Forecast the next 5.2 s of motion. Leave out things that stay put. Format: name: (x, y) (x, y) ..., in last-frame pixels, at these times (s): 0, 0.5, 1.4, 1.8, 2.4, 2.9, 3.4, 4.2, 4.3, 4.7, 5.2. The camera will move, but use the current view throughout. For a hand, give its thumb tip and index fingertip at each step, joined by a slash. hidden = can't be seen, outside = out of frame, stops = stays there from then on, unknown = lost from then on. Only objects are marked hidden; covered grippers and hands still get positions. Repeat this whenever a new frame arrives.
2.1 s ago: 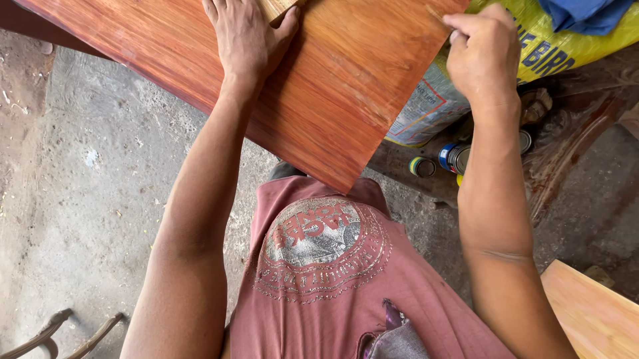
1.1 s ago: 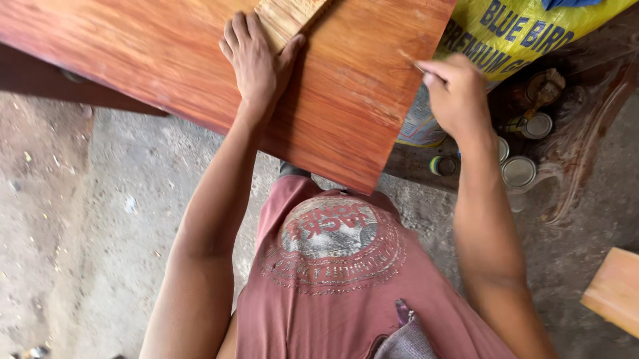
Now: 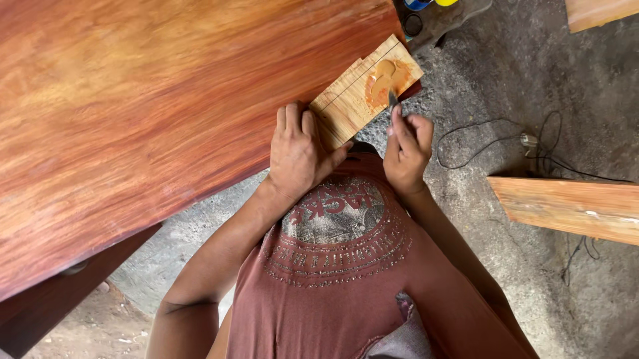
small wood scrap with orange putty: (364, 92) (364, 95) (360, 93) (325, 94) (326, 94) (316, 80) outside outside outside hidden hidden
small putty knife with dark handle: (393, 102) (410, 103) (397, 135) (402, 26) (397, 13) (394, 30) hidden hidden hidden (364, 6) (358, 16)
left hand: (347, 147)/(311, 120) (341, 149)/(305, 119) (335, 152)/(300, 115) (305, 152)/(269, 116) (309, 151)/(271, 117) (308, 139)/(263, 110) (418, 53)/(369, 48) (446, 60)/(415, 52) (436, 66)/(406, 61) (421, 93)/(417, 110) (398, 94)/(392, 105)
right hand: (392, 127)/(395, 106) (408, 122)/(409, 122) (408, 139)/(408, 120) (419, 46)/(413, 30) (406, 36)/(399, 22) (415, 35)/(407, 23) outside outside outside (369, 39)/(360, 35) (366, 46)/(354, 41)

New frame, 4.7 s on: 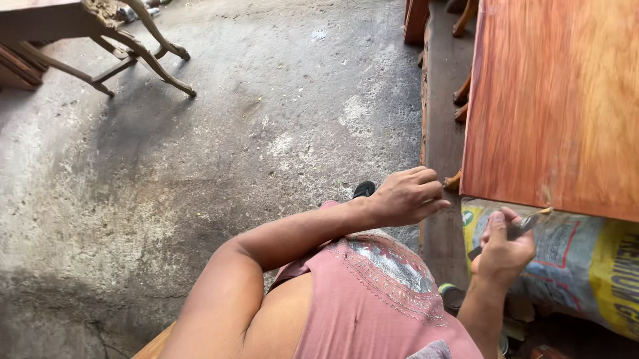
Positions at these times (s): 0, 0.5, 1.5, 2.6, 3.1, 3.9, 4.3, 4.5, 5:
small putty knife with dark handle: (525, 223) (524, 209) (523, 152) (534, 121) (527, 89) (526, 136) (527, 156) (517, 152) (504, 153)
left hand: (445, 206)/(432, 198) (453, 192)/(448, 184) (447, 130)/(487, 99) (470, 81)/(506, 60) outside (472, 132)/(465, 107) (461, 162)/(492, 122) (459, 150)/(491, 121) (453, 158)/(482, 125)
right hand: (495, 216)/(501, 214) (495, 205)/(503, 201) (504, 152)/(517, 156) (520, 114)/(531, 124) (520, 92)/(530, 95) (514, 145)/(533, 139) (510, 163)/(528, 160) (504, 156)/(524, 151) (493, 157)/(514, 148)

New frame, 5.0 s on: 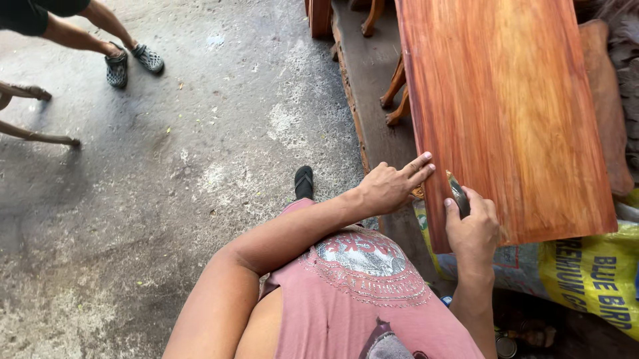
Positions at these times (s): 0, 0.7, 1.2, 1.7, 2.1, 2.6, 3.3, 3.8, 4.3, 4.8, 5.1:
long reddish-orange wooden panel: (504, 110) (504, 110) (504, 110) (511, 110) (491, 76) outside outside outside outside outside outside
small putty knife with dark handle: (457, 193) (498, 215) (507, 249) (520, 248) (521, 274) (484, 282) outside outside outside outside outside
left hand: (410, 199)/(429, 165) (410, 197)/(429, 163) (421, 196)/(428, 167) (416, 142)/(400, 127) (427, 68)/(429, 68) (389, 35)/(398, 29) outside outside outside outside outside
right hand: (449, 200)/(464, 187) (484, 218)/(502, 210) (485, 242)/(504, 257) (498, 229)/(509, 210) (492, 245)/(511, 230) (528, 239)/(560, 233) outside outside outside outside outside

